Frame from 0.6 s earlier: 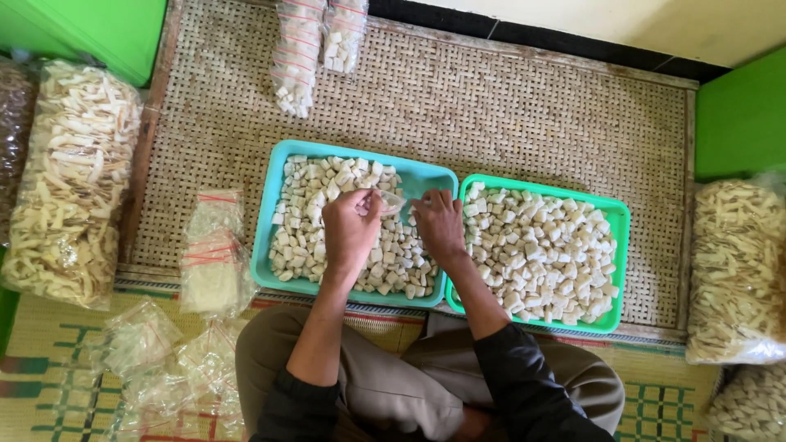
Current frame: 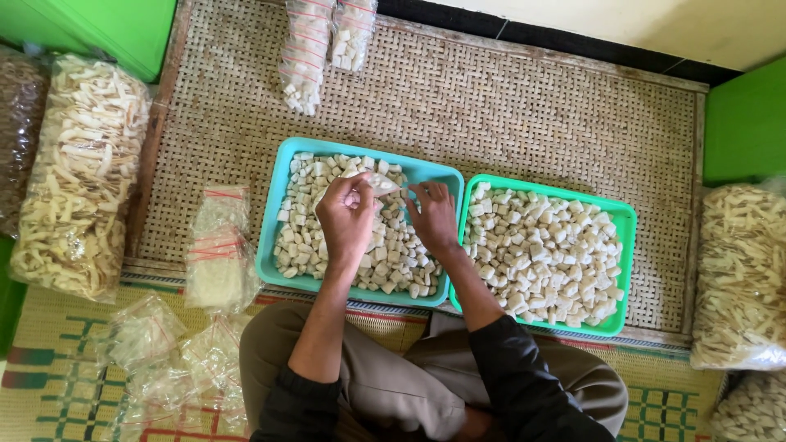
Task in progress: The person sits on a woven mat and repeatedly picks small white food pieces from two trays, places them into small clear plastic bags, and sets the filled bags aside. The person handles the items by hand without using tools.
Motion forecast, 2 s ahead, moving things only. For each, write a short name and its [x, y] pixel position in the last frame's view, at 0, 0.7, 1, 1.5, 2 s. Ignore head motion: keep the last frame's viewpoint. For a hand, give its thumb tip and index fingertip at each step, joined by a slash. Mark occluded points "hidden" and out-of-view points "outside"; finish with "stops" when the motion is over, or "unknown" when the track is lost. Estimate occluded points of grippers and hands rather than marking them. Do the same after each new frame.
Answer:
small clear plastic zip bag: [378, 188] [400, 198] [402, 210] [414, 208] [424, 210]
left hand: [365, 185]/[371, 176] [386, 188]/[391, 184] [396, 193]/[401, 194] [403, 191]/[394, 174] [417, 223]/[418, 210]
right hand: [408, 201]/[409, 190] [415, 200]/[416, 194] [411, 205]/[408, 203] [426, 215]/[416, 208] [427, 231]/[417, 203]

